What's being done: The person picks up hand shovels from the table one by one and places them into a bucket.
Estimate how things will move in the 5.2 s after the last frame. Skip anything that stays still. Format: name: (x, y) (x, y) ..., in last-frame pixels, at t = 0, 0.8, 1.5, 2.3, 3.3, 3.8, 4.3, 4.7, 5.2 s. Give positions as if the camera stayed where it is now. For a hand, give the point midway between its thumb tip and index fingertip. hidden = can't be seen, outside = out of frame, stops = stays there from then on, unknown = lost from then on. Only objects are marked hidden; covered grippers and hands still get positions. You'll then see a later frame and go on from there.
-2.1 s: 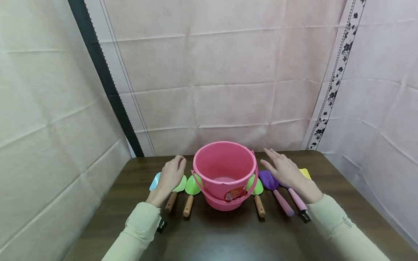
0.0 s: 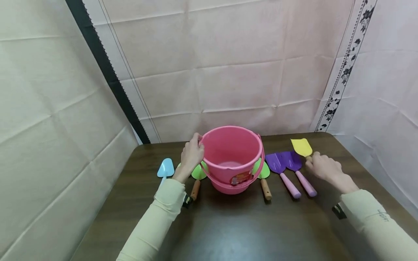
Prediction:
yellow shovel with wooden handle: (305, 152) (271, 121) (242, 141) (237, 157) (236, 162) stops
right hand: (309, 159) (275, 134) (249, 147) (241, 158) (240, 164) (242, 164) unknown

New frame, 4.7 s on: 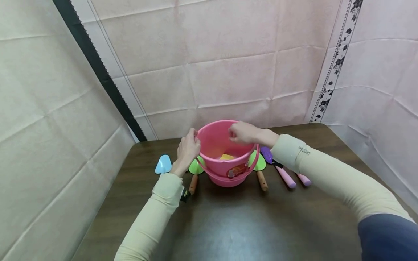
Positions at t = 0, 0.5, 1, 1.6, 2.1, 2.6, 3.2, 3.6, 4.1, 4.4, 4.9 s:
purple shovel with pink handle: (301, 176) (301, 176) (301, 176) (301, 176) (282, 162) (281, 159) (273, 146) (268, 141) (260, 133) (254, 129) (242, 132)
right hand: (230, 140) (248, 120) (278, 133) (293, 165) (293, 169) (293, 165) (293, 149) (287, 141) (279, 133) (270, 131) (257, 130)

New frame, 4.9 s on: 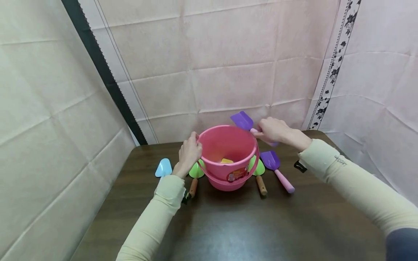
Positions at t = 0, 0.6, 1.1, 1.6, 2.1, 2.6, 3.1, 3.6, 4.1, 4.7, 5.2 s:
purple shovel with pink handle: (249, 128) (235, 137) (231, 145) (228, 150) (228, 153) (228, 156) (228, 158) stops
right hand: (257, 134) (243, 140) (239, 145) (234, 150) (233, 152) (232, 154) (232, 155) (232, 156) (232, 156) (233, 158) (230, 151)

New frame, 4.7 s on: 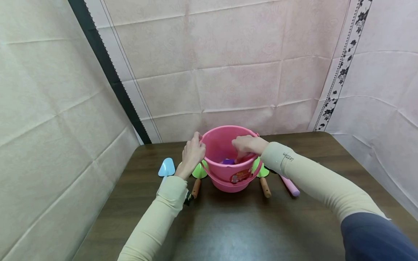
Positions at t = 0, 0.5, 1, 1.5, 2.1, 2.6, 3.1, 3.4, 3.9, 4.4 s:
purple shovel with pink handle: (283, 178) (283, 178) (283, 178) (283, 178) (279, 170) (278, 167) (278, 161) (277, 158) (276, 154) (275, 150)
right hand: (236, 159) (234, 152) (262, 134) (281, 171) (282, 177) (283, 173) (283, 167) (282, 164) (281, 160) (280, 157)

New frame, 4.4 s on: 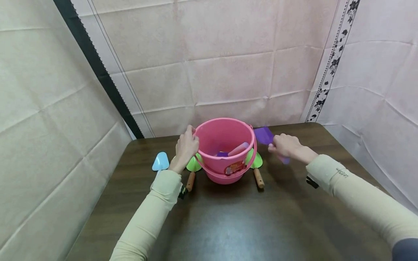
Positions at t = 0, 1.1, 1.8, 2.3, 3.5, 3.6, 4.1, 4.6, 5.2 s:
purple shovel with pink handle: (268, 142) (267, 130) (256, 120) (241, 126) (222, 150) (221, 151) (217, 153) (217, 154) (223, 154)
right hand: (273, 149) (272, 135) (262, 124) (247, 128) (223, 148) (222, 149) (220, 154) (219, 156) (218, 143)

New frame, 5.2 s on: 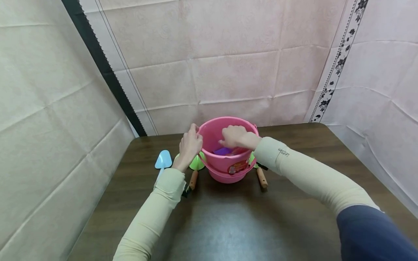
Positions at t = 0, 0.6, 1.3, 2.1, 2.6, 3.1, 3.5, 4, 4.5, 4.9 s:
green shovel with wooden handle: (259, 168) (259, 168) (259, 168) (261, 164) (264, 159) (267, 151) (268, 145) (271, 134) (272, 125) (269, 120)
right hand: (222, 142) (254, 124) (260, 160) (259, 174) (263, 171) (268, 162) (270, 154) (273, 144) (274, 135) (271, 129)

